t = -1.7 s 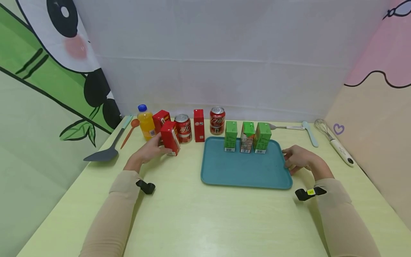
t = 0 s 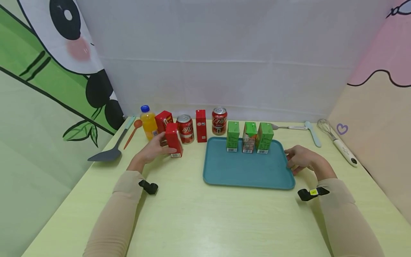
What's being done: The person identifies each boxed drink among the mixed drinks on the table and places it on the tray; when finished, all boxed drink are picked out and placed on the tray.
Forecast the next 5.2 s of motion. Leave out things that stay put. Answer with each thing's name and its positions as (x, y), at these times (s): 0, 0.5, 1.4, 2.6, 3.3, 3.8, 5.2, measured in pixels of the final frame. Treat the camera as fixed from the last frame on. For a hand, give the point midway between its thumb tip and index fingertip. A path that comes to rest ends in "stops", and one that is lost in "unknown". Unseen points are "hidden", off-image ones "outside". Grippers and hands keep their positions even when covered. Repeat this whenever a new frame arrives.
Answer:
red drink carton: (174, 140) (174, 141) (187, 143) (254, 157) (264, 153) (268, 151) (269, 151)
left hand: (169, 140) (169, 140) (183, 141) (247, 157) (257, 153) stops

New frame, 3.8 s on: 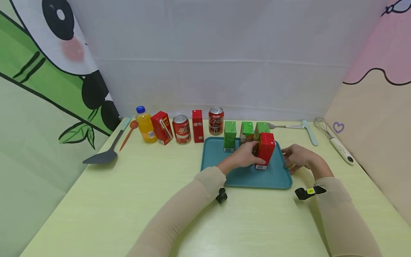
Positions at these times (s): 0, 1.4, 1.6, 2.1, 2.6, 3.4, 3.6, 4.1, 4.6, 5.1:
red drink carton: (162, 128) (162, 128) (162, 128) (162, 128) (162, 128) (162, 128) (163, 129) (163, 129) (164, 132) (164, 136)
left hand: (257, 152) (256, 152) (253, 153) (217, 145) (158, 121) (150, 124) (151, 125) (157, 129) (156, 132) (156, 133)

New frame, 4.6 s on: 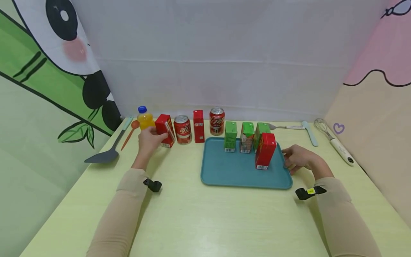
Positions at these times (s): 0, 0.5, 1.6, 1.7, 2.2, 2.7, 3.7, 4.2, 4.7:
red drink carton: (165, 131) (166, 135) (165, 135) (165, 135) (165, 136) (165, 139) (195, 142) (223, 151) (240, 153)
left hand: (158, 131) (157, 132) (162, 137) (163, 137) (161, 137) (160, 139) (191, 142) (218, 151) (231, 152)

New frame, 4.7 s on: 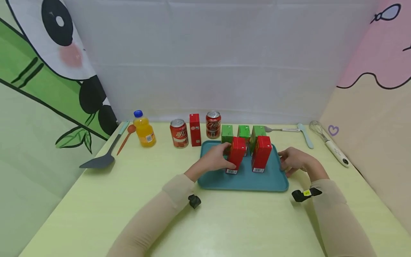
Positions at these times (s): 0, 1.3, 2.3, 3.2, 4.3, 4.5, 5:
red drink carton: (236, 156) (247, 154) stops
left hand: (228, 155) (238, 155) (219, 151) (192, 118) (196, 123) (195, 123) (190, 121)

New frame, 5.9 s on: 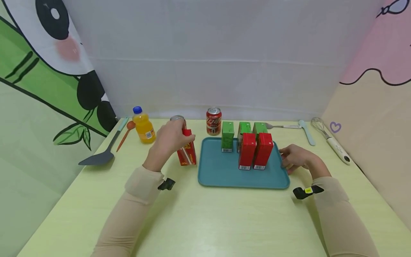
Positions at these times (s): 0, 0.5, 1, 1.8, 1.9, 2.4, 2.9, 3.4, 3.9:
red drink carton: (186, 148) (185, 149) (184, 149) (183, 149) (185, 146) (222, 150) (222, 152) (225, 153) (229, 151)
left hand: (183, 134) (184, 137) (178, 145) (177, 148) (179, 146) (214, 150) (215, 153) (216, 156) (220, 154)

